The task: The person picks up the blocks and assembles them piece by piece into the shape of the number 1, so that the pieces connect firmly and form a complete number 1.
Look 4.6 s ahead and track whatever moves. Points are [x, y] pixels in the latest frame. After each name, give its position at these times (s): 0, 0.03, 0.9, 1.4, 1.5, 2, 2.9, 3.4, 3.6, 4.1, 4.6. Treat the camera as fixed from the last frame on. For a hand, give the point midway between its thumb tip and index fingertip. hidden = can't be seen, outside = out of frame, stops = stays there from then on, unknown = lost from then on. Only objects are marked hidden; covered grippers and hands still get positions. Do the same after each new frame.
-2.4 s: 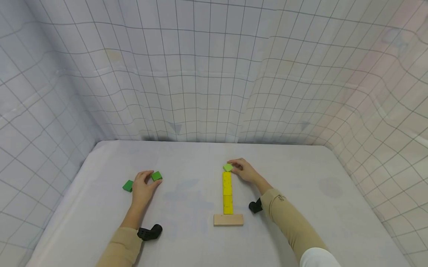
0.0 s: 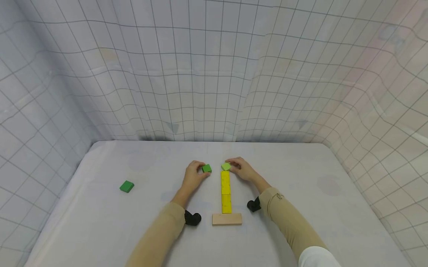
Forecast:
medium green square block: [207, 168] [207, 168] [216, 168] stops
left hand: [201, 169] [202, 169] [211, 169] [208, 168] [208, 168] [209, 169] [210, 169] [207, 167] [199, 165] [180, 166] [156, 171]

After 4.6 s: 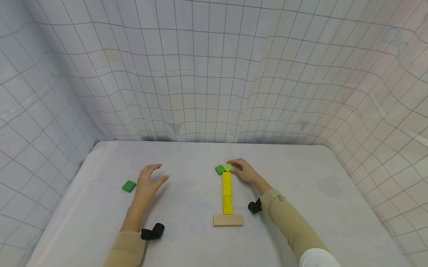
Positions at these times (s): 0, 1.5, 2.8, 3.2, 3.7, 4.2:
dark green square block: [129, 186] [129, 186] [128, 185] [128, 184] [131, 179] [139, 173]
left hand: [159, 171] [120, 186] [121, 188] [120, 187] [123, 182] [131, 176]

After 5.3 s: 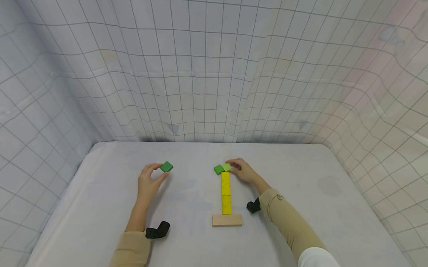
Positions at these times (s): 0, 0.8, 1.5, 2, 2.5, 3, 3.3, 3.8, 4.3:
dark green square block: [167, 167] [187, 168] [200, 171] [209, 174] [213, 175] stops
left hand: [159, 169] [180, 170] [193, 172] [202, 175] [206, 176] stops

